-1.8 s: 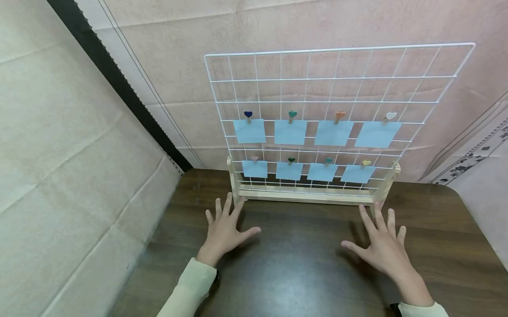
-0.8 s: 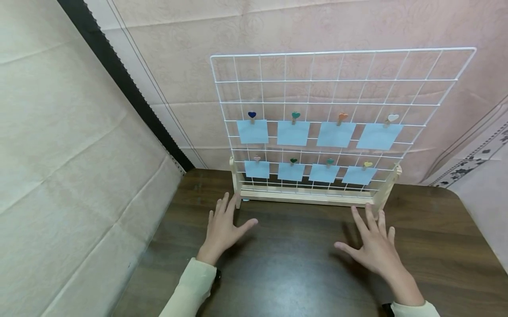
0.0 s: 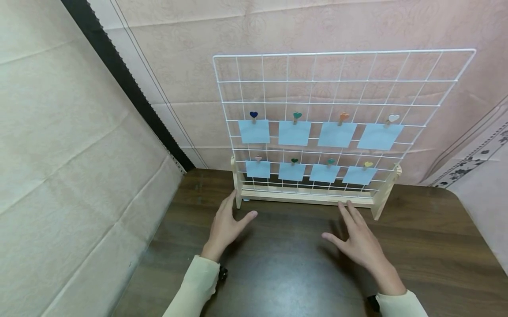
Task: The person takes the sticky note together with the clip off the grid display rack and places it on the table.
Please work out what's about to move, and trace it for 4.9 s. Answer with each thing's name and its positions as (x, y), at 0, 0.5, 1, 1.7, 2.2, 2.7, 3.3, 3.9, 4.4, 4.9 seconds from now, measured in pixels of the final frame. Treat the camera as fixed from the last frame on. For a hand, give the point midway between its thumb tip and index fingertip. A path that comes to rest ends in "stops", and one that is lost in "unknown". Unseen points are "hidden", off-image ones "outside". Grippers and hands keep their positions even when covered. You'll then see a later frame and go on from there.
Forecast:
right hand: (329, 217) (316, 213) (303, 210) (283, 202) (274, 192) (270, 181) (264, 168) (260, 158) (258, 155) (256, 155)

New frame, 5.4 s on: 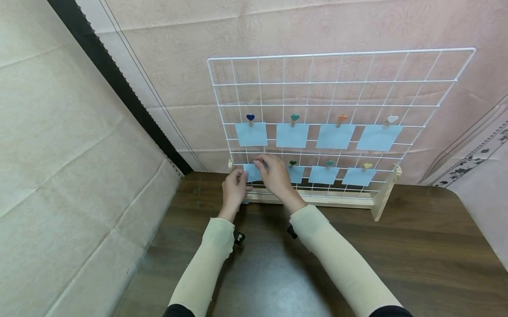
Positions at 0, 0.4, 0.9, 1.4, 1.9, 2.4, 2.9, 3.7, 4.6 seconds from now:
light blue sticky note: (254, 173) (255, 173) (255, 174) (255, 176) (253, 178) (249, 184) (247, 187) (242, 195) (237, 203)
pink heart clip: (256, 162) (258, 161) (261, 163) (269, 164) (272, 169) (278, 171) (286, 175) (301, 187) (312, 197)
left hand: (245, 172) (246, 172) (245, 173) (244, 175) (241, 179) (237, 183) (234, 188) (231, 195) (226, 203)
right hand: (252, 160) (253, 158) (257, 159) (264, 162) (269, 166) (275, 167) (282, 172) (298, 182) (310, 193)

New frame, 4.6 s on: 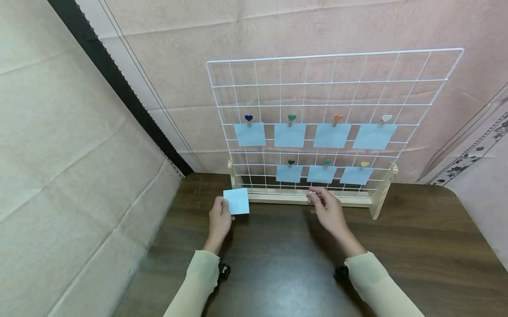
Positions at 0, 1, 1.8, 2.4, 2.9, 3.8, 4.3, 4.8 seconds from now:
light blue sticky note: (237, 202) (234, 208) (231, 211) (228, 218) (227, 223) (230, 229) (233, 233) (232, 235)
pink heart clip: (310, 195) (324, 205) (347, 210) (355, 216) (367, 221) (373, 226) (375, 230) (375, 235)
left hand: (226, 202) (222, 208) (220, 211) (217, 215) (217, 215) (219, 220) (219, 223) (219, 227)
right hand: (308, 192) (322, 200) (344, 204) (353, 210) (364, 214) (371, 221) (373, 225) (374, 230)

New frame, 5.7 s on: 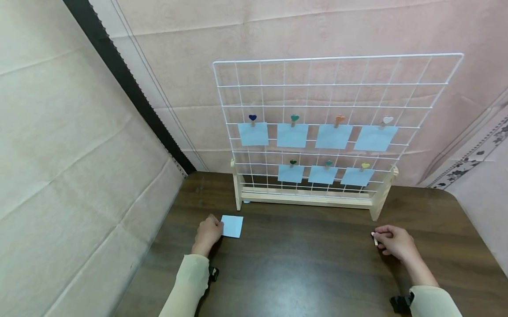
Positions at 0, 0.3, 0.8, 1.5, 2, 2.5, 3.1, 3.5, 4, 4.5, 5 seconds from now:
left hand: (218, 225) (218, 224) (225, 224) (233, 215) (241, 211) (246, 208) (251, 203) (256, 199) (263, 189) (269, 184) (271, 179)
right hand: (373, 233) (374, 232) (373, 230) (356, 219) (343, 211) (330, 203) (320, 197) (315, 191) (301, 178) (294, 169) (293, 165)

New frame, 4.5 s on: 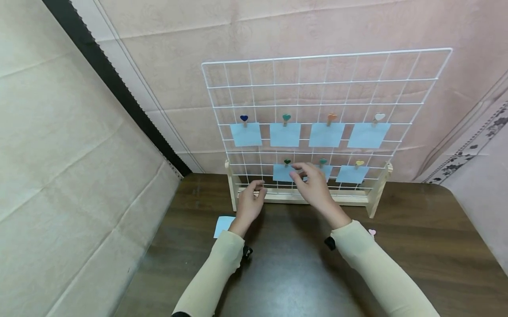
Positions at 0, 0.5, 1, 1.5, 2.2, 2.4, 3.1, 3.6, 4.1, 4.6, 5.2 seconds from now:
dark green heart clip: (287, 162) (287, 162) (287, 162) (287, 161) (287, 162) (287, 162) (287, 162) (287, 162) (287, 161) (292, 161) (295, 170)
left hand: (264, 185) (266, 180) (269, 174) (273, 170) (274, 173) (274, 174) (275, 173) (274, 172) (272, 173) (272, 175) (268, 178)
right hand: (288, 169) (287, 165) (284, 158) (283, 159) (283, 159) (283, 160) (283, 160) (283, 159) (284, 158) (289, 157) (293, 167)

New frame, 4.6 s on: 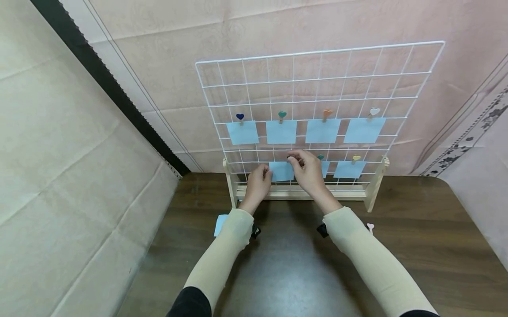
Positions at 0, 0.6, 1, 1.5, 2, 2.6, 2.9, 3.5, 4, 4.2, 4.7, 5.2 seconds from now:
light blue sticky note: (281, 172) (278, 176) (273, 180) (273, 186) (275, 192) (274, 196) (273, 198) (269, 204) (266, 211) (264, 213) (262, 218) (258, 223)
dark green heart clip: (289, 158) (293, 167) (298, 177) (316, 183) (335, 189) (346, 200) (350, 203) (362, 209) (372, 214) (376, 217) (378, 221) (382, 223)
left hand: (269, 173) (265, 176) (261, 181) (261, 185) (263, 191) (261, 194) (261, 197) (258, 203) (255, 209) (253, 211) (252, 216) (247, 217)
right hand: (286, 155) (290, 164) (295, 174) (312, 179) (333, 186) (345, 195) (349, 198) (362, 202) (372, 207) (376, 210) (378, 214) (382, 217)

